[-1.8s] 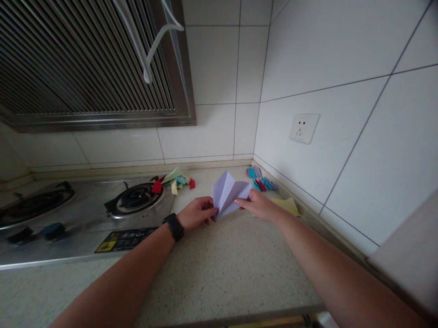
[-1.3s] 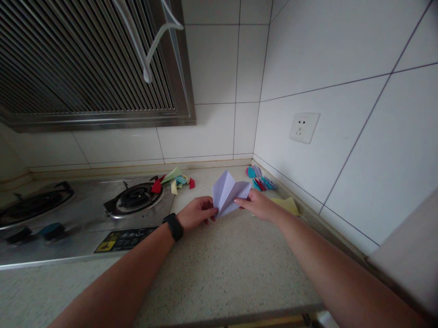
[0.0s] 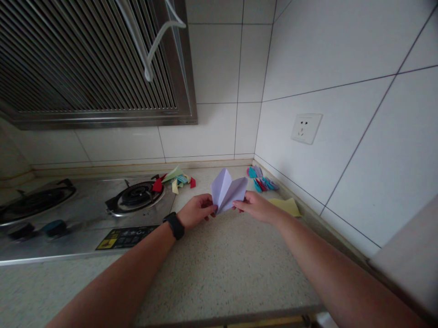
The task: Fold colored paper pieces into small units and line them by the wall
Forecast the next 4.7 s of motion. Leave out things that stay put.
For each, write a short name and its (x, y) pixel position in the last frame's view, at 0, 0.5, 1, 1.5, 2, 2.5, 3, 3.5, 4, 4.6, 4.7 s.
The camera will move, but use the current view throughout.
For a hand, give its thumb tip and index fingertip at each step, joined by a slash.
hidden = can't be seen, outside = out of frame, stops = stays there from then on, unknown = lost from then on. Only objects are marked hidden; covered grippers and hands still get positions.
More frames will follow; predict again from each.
lavender paper airplane: (227, 190) (227, 188) (226, 188) (225, 187) (225, 187) (221, 191) (218, 199) (212, 228) (213, 228) (206, 208) (204, 199)

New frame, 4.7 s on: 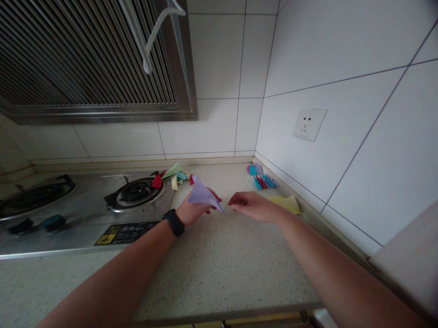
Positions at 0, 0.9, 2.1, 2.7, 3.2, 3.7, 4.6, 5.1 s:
lavender paper airplane: (204, 196) (225, 185) (227, 184) (230, 196) (228, 193) (240, 188) (253, 200) (235, 203)
left hand: (217, 204)/(218, 201) (217, 203)/(216, 202) (216, 202)/(215, 200) (211, 194)/(212, 194) (208, 191)/(209, 190) (205, 186)/(207, 184) (214, 197)/(215, 196) (214, 195)/(216, 195)
right hand: (233, 207)/(230, 207) (233, 209)/(229, 208) (235, 207)/(231, 207) (251, 178)/(245, 175) (237, 195)/(234, 189) (248, 180)/(246, 180) (250, 180)/(248, 183) (243, 190)/(240, 190)

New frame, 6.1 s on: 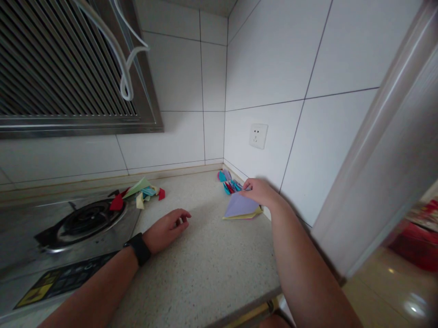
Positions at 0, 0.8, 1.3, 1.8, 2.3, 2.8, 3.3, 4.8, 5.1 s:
lavender paper airplane: (241, 206) (235, 213) (239, 215) (248, 210) stops
red folded paper boat: (162, 194) (162, 194) (162, 194) (162, 194) (162, 194) (162, 194) (162, 194) (174, 198) (180, 204)
left hand: (187, 222)/(190, 219) (188, 224)/(191, 222) (187, 226)/(191, 226) (191, 230)/(190, 229) (186, 225)/(181, 226) (184, 219)/(184, 217) (188, 223)/(194, 218) (166, 208)/(169, 205) (170, 211)/(173, 211)
right hand: (241, 193)/(244, 191) (240, 214)/(235, 211) (240, 214)/(238, 213) (224, 202)/(223, 202) (191, 225)/(186, 221) (181, 230)/(177, 214) (183, 241)/(179, 218) (186, 232)/(183, 228) (192, 209)/(187, 198)

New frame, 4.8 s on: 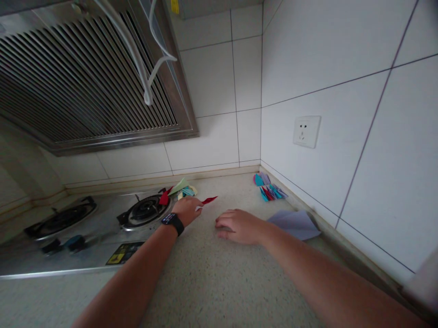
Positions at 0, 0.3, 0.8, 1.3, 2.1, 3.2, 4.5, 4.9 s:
red folded paper boat: (208, 200) (213, 207) (225, 213) (222, 212) (218, 211) (217, 211) (219, 216) (218, 220)
left hand: (201, 209)/(204, 207) (204, 213)/(207, 214) (214, 220)/(218, 221) (213, 217)/(213, 210) (214, 214)/(216, 208) (214, 215)/(218, 212) (217, 221)/(222, 212) (218, 223)/(220, 223)
right hand: (218, 237)/(215, 232) (224, 214)/(220, 203) (227, 223)/(222, 204) (225, 215)/(222, 211) (222, 214)/(218, 210) (222, 215)/(217, 212) (222, 214)/(221, 217) (225, 217)/(224, 217)

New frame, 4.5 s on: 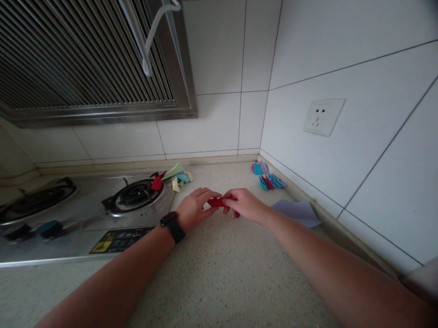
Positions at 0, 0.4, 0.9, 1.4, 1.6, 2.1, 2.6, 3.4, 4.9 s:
red folded paper boat: (219, 203) (217, 207) (221, 212) stops
left hand: (217, 208)/(223, 199) (218, 210)/(219, 210) (218, 215)/(219, 215) (217, 215)/(219, 217) (215, 215)/(218, 215) (217, 212)/(219, 214) (216, 213)/(217, 214) (218, 213)/(215, 215) (217, 212)/(220, 209)
right hand: (223, 201)/(221, 204) (225, 204)/(224, 204) (228, 215)/(223, 213) (227, 214)/(222, 214) (226, 212)/(223, 213) stops

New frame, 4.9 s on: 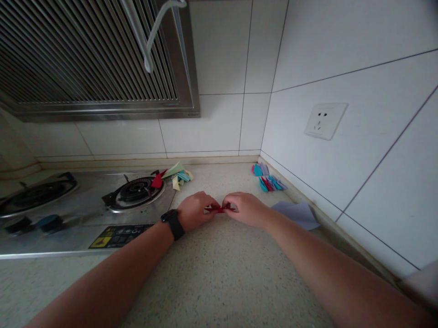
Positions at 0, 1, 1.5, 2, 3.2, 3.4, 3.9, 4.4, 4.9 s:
left hand: (216, 212)/(220, 209) (221, 216)/(220, 217) (220, 213)/(218, 215) (221, 213)/(218, 215) (212, 214)/(215, 216) (212, 214)/(214, 215) (210, 215)/(212, 215) stops
right hand: (226, 211)/(224, 210) (224, 214)/(223, 215) (223, 213)/(222, 214) (224, 215)/(224, 216) (231, 214)/(223, 215) stops

